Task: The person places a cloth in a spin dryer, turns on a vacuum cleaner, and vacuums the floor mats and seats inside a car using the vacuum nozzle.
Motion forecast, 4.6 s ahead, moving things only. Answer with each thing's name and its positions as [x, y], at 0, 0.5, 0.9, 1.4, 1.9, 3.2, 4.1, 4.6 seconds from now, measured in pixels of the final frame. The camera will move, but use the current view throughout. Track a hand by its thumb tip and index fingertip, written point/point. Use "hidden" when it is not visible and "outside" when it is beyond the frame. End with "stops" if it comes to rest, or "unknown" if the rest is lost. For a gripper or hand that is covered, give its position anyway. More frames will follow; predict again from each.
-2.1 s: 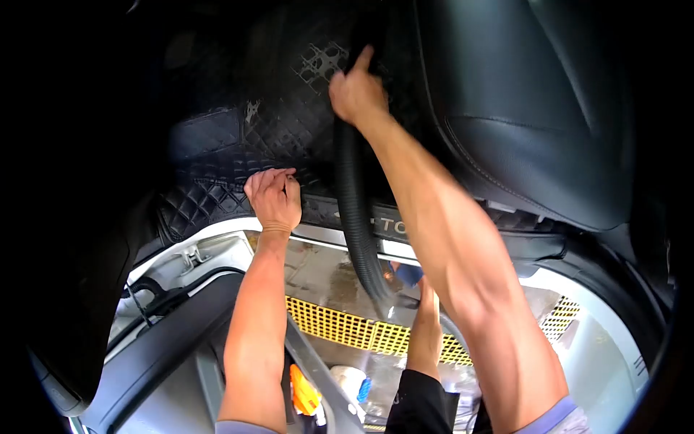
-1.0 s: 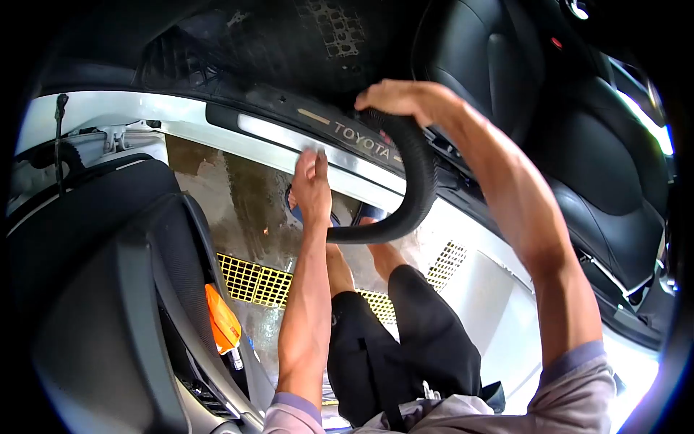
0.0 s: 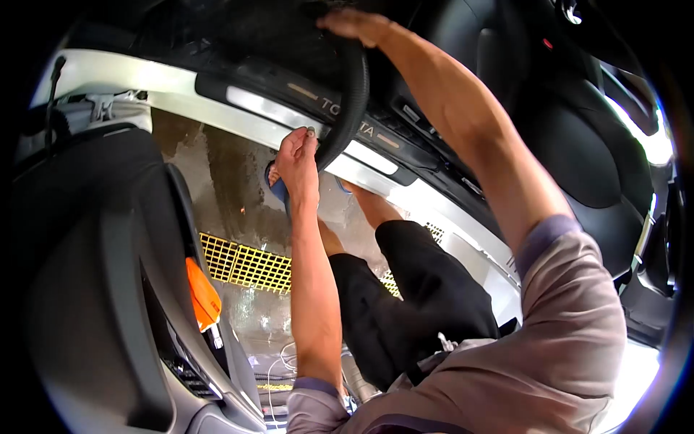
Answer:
black vacuum hose with nozzle: [345, 35] [362, 60] [364, 78] [344, 50] [345, 3] [287, 30] outside outside
right hand: [316, 21]/[330, 15] [331, 55]/[345, 63] [342, 71]/[346, 71] [331, 46]/[335, 42] [323, 1]/outside [272, 40]/[274, 19] outside outside

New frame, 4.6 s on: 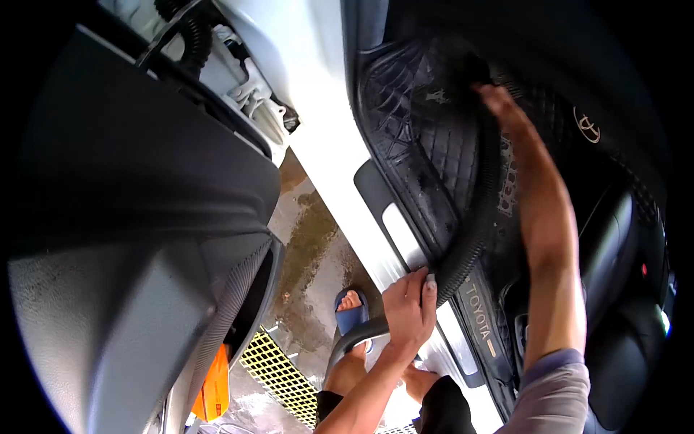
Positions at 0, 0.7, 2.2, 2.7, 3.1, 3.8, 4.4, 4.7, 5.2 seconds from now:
black vacuum hose with nozzle: [485, 95] [483, 170] [508, 402] [558, 227] [501, 207] [559, 161] [511, 84] [512, 95] [532, 127]
left hand: [430, 279]/[423, 266] [429, 285]/[427, 280] [459, 259]/[459, 236] [460, 176]/[441, 173] [453, 174]/[438, 174] [450, 187]/[442, 187] [455, 203]/[458, 186] [404, 163]/[395, 168] [468, 185]/[459, 185]
right hand: [468, 75]/[470, 76] [471, 165]/[477, 150] [513, 416]/[494, 408] [566, 229]/[555, 225] [513, 208]/[495, 213] [568, 165]/[552, 164] [527, 82]/[505, 75] [523, 99]/[504, 89] [542, 123]/[535, 136]

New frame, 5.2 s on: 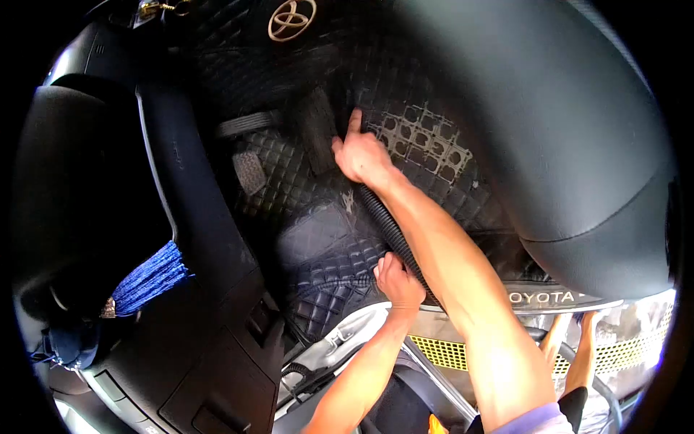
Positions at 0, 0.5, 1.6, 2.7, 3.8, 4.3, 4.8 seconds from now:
black vacuum hose with nozzle: [349, 139] [371, 162] hidden hidden hidden hidden hidden
left hand: [407, 260]/[406, 265] [404, 254]/[404, 254] [656, 192]/[547, 76] unknown
right hand: [336, 137]/[364, 111] [361, 166]/[385, 150] unknown

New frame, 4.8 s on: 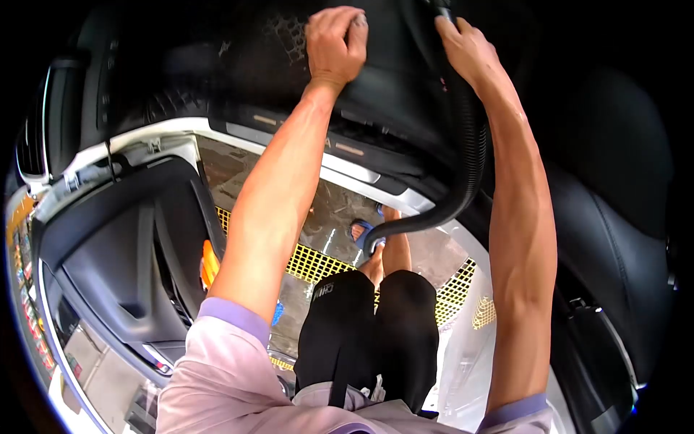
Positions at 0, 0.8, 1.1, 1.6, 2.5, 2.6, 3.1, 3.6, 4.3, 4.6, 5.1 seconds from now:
black vacuum hose with nozzle: [447, 27] [395, 211] [457, 232] [469, 208] [454, 210] [416, 231] [434, 220] [427, 409] [380, 387] [408, 429] outside
left hand: [360, 19]/[360, 11] [302, 299]/[302, 294] [317, 319]/[320, 314] [320, 337]/[325, 335] [350, 344]/[355, 340] [350, 344]/[354, 341] [335, 355]/[337, 351] [315, 368]/[310, 343] [351, 396]/[363, 380] outside/[397, 425] outside
right hand: [436, 18]/[449, 26] [397, 190]/[395, 206] [464, 225]/[458, 238] [463, 188]/[460, 209] [450, 193]/[450, 214] [413, 210]/[413, 232] [429, 218]/[440, 210] [413, 418]/[414, 399] [405, 429]/[413, 421] [395, 430]/[397, 423] [361, 427]/[355, 421]

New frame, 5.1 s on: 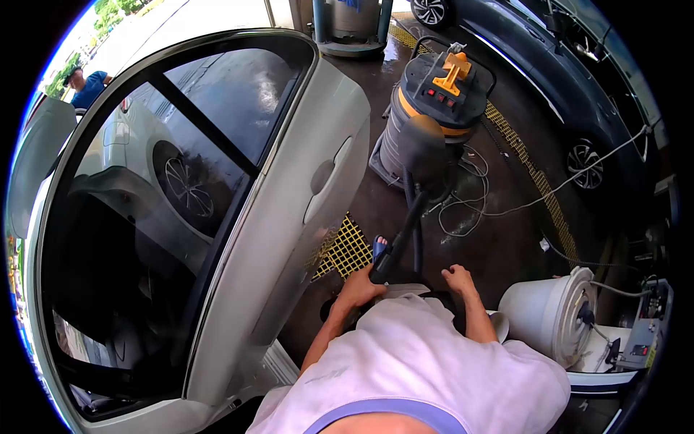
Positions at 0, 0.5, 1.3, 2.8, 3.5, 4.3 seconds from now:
black vacuum hose with nozzle: [388, 258] [394, 158] [350, 101] [168, 214] [164, 267] [183, 341]
left hand: [384, 286]/[378, 270] [402, 176]/[393, 177] [366, 108]/[359, 116] [175, 195]/[180, 199] [167, 244]/[175, 260] [209, 342]/[212, 343]
right hand: [441, 269]/[451, 265] [470, 146]/[473, 150] [442, 68]/[453, 69] [251, 113]/[254, 114] [157, 254]/[171, 257] [184, 341]/[188, 339]

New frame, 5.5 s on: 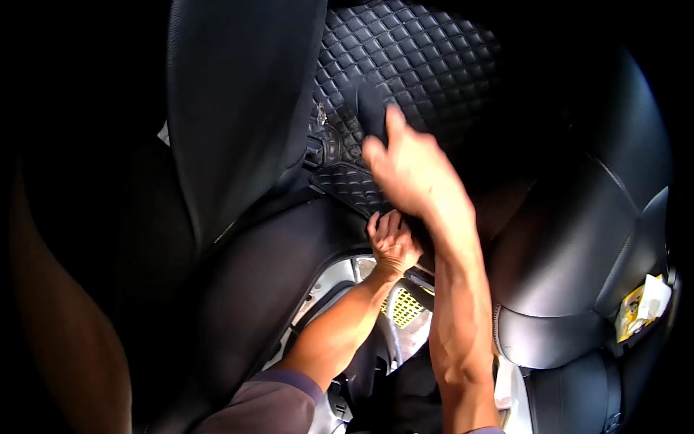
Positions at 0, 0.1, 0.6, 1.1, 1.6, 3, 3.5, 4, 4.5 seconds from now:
black vacuum hose with nozzle: [380, 136] [424, 26] [396, 28] [326, 130] [369, 159] [436, 38] [437, 35] [392, 98] [466, 173]
left hand: [413, 229]/[407, 215] [412, 227]/[408, 215] [417, 232]/[409, 216] [416, 245]/[409, 228] [431, 237]/[424, 221] [434, 239]/[431, 216] [434, 230]/[422, 209] [425, 229]/[420, 214] [434, 221]/[429, 216]
right hand: [377, 137]/[397, 113] [402, 21]/[433, 8] [384, 35]/[404, 30] [324, 122]/[324, 115] [380, 184]/[377, 145] [425, 32]/[443, 24] [421, 39]/[448, 30] [385, 105]/[409, 72] [465, 172]/[482, 158]

